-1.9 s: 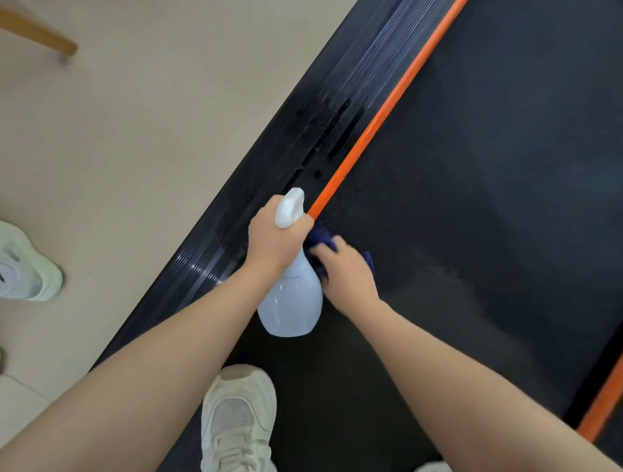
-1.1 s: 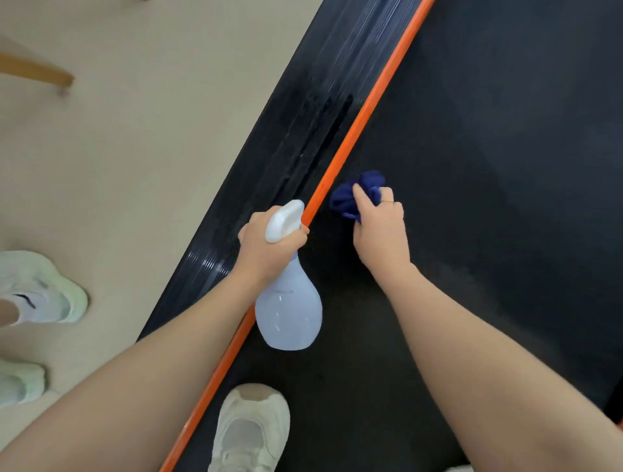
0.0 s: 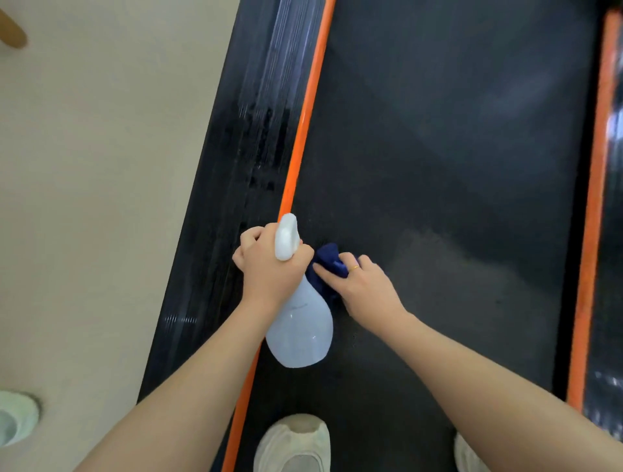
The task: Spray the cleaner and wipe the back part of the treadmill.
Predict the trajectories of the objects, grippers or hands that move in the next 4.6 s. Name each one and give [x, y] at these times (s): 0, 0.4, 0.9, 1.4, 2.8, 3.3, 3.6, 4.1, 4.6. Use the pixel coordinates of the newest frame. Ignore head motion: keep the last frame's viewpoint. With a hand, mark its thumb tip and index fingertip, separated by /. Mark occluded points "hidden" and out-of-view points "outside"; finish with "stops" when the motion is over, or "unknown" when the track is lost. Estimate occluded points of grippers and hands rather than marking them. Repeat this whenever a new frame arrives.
translucent spray bottle with white nozzle: [298, 302] [291, 296] [312, 307] [344, 321] [391, 326] [393, 332] [407, 339] [408, 345] [415, 354]
dark blue cloth: [331, 262] [325, 236] [342, 235] [374, 268] [394, 259] [396, 274] [412, 256] [431, 254] [478, 233]
left hand: [302, 247]/[299, 248] [295, 235]/[287, 238] [326, 249]/[310, 238] [362, 257]/[343, 244] [400, 273]/[393, 242] [405, 274]/[404, 243] [431, 284]/[416, 251] [441, 293]/[425, 266] [460, 311]/[441, 279]
right hand: [346, 290]/[321, 263] [330, 262]/[322, 228] [350, 258]/[342, 230] [388, 292]/[380, 269] [391, 292]/[387, 272] [410, 303]/[390, 282] [418, 283]/[403, 260] [441, 274]/[426, 258] [476, 249]/[466, 225]

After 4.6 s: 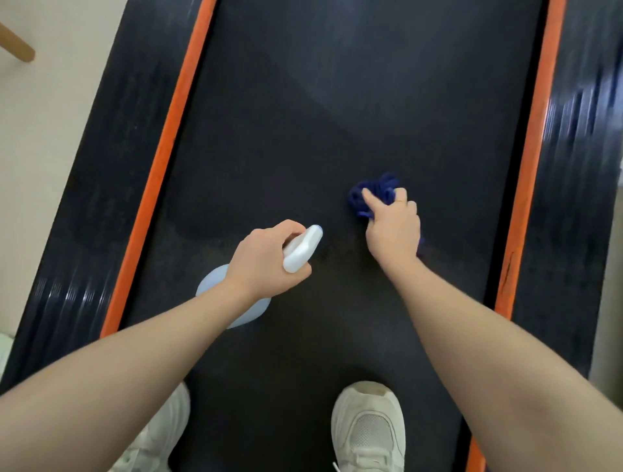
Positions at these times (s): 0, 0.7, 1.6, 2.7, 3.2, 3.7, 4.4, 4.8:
translucent spray bottle with white nozzle: [253, 305] [237, 296] [257, 306] [258, 300] [285, 292] [332, 295] [369, 316] [340, 289]
dark blue cloth: [378, 196] [293, 241] [348, 247] [394, 225] [409, 256] [443, 281] [524, 288] [415, 261]
left hand: [309, 265]/[304, 235] [267, 243]/[264, 206] [313, 268]/[313, 234] [311, 262]/[309, 235] [334, 245]/[342, 232] [383, 252]/[392, 240] [419, 274]/[407, 250] [381, 239]/[374, 202]
right hand: [375, 212]/[366, 188] [285, 269]/[273, 249] [350, 279]/[343, 252] [373, 253]/[378, 223] [414, 272]/[394, 252] [449, 298]/[436, 275] [535, 288]/[543, 263] [398, 269]/[396, 247]

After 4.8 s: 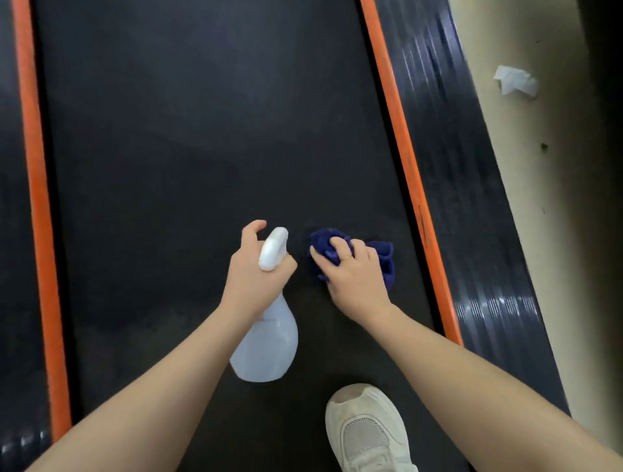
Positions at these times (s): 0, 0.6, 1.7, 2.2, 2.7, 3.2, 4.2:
translucent spray bottle with white nozzle: [271, 318] [248, 315] [274, 325] [268, 320] [250, 325] [273, 323] [118, 445]
dark blue cloth: [341, 252] [301, 228] [372, 236] [346, 239] [299, 252] [366, 239] [202, 321]
left hand: [289, 253]/[269, 219] [252, 257]/[248, 235] [303, 261]/[297, 236] [288, 257]/[283, 234] [257, 262]/[248, 234] [294, 254]/[288, 233] [114, 375]/[105, 355]
right hand: [328, 267]/[320, 246] [298, 250]/[284, 225] [380, 250]/[362, 232] [349, 250]/[333, 234] [302, 267]/[288, 260] [364, 260]/[356, 245] [230, 326]/[190, 316]

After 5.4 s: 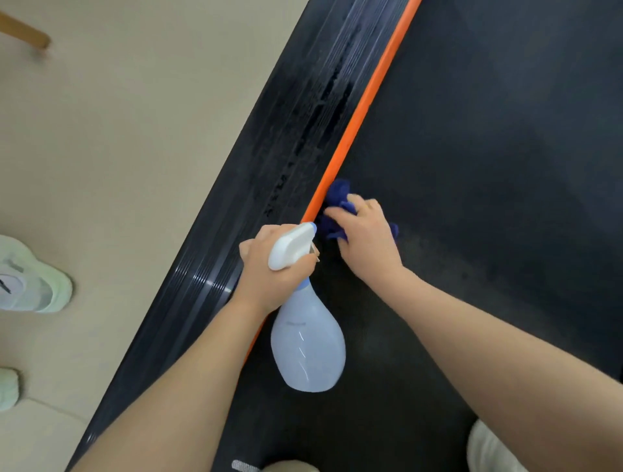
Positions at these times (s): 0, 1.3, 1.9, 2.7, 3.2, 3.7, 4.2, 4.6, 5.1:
translucent spray bottle with white nozzle: [303, 317] [305, 319] [316, 330] [347, 391] [286, 320] stops
dark blue cloth: [342, 207] [384, 265] [455, 290] [487, 293] [352, 238] [334, 231] [328, 224] [325, 243] [369, 201]
left hand: [313, 250]/[315, 227] [320, 264]/[319, 228] [331, 278]/[329, 242] [383, 325]/[373, 312] [305, 258]/[286, 258] [307, 249]/[294, 251] [301, 255]/[290, 250] stops
right hand: [344, 236]/[333, 215] [390, 290]/[386, 269] [458, 292]/[466, 246] [490, 288]/[491, 252] [324, 283]/[314, 245] [335, 256]/[322, 225] [341, 236]/[327, 206] [332, 250]/[318, 229] [380, 218]/[377, 191]

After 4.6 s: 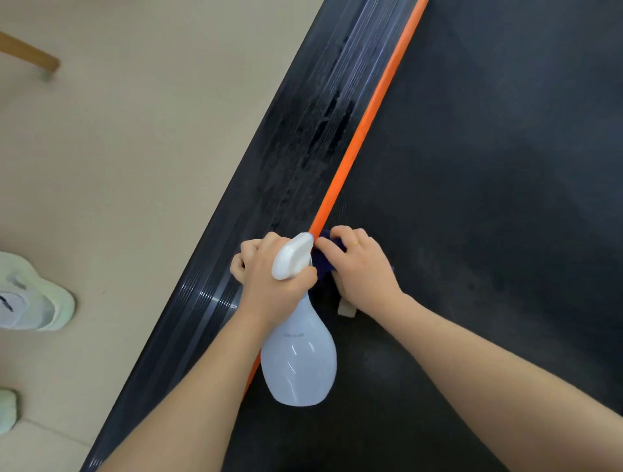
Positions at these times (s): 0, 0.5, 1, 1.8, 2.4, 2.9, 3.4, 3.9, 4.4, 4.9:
translucent spray bottle with white nozzle: [297, 329] [298, 329] [310, 331] [342, 337] [352, 355] [350, 358] [350, 354] [345, 350] [349, 359] [362, 375]
dark blue cloth: [331, 255] [373, 212] [407, 234] [420, 273] [445, 287] [400, 290] [423, 274] [421, 242] [442, 260] [467, 294]
left hand: [309, 269]/[297, 263] [312, 269]/[298, 263] [318, 270]/[305, 270] [372, 275]/[365, 262] [391, 295]/[382, 274] [387, 296]/[381, 277] [389, 294]/[378, 271] [379, 288]/[370, 267] [390, 297]/[380, 274] [416, 329]/[406, 292]
right hand: [338, 262]/[324, 241] [384, 229]/[381, 203] [417, 257]/[415, 229] [433, 279]/[422, 257] [458, 311]/[449, 280] [412, 316]/[400, 283] [417, 284]/[415, 259] [420, 256]/[421, 229] [442, 272]/[441, 246] [465, 307]/[467, 281]

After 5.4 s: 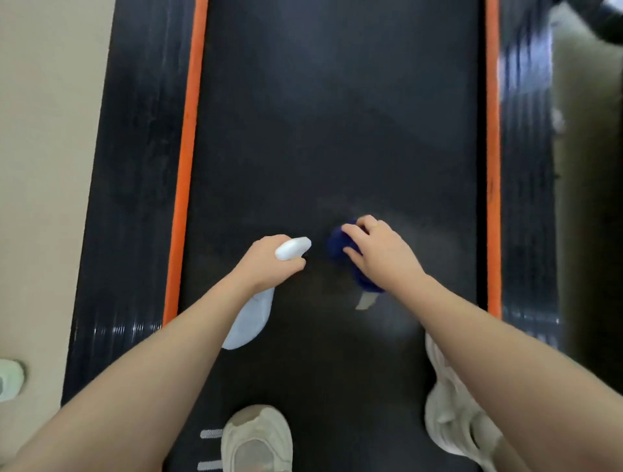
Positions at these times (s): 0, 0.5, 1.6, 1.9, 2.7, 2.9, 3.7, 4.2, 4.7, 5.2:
translucent spray bottle with white nozzle: [256, 304] [344, 317] [304, 293] [306, 291] [319, 294] [328, 296] [342, 310] [338, 305] [333, 308] [324, 304]
dark blue cloth: [349, 248] [483, 248] [330, 240] [329, 194] [358, 201] [365, 265] [397, 257] [401, 234] [396, 237] [406, 237]
left hand: [302, 260]/[298, 255] [397, 279]/[386, 271] [300, 235]/[293, 242] [307, 233]/[298, 233] [321, 237]/[320, 238] [337, 238]/[334, 241] [361, 252]/[353, 252] [352, 250]/[345, 253] [345, 250]/[337, 246] [328, 246]/[322, 245]
right hand: [346, 241]/[343, 217] [483, 234]/[485, 218] [335, 265]/[322, 242] [328, 211]/[322, 197] [362, 213]/[348, 202] [371, 278]/[351, 275] [408, 265]/[387, 260] [411, 241]/[392, 229] [398, 252]/[384, 238] [411, 252]/[392, 241]

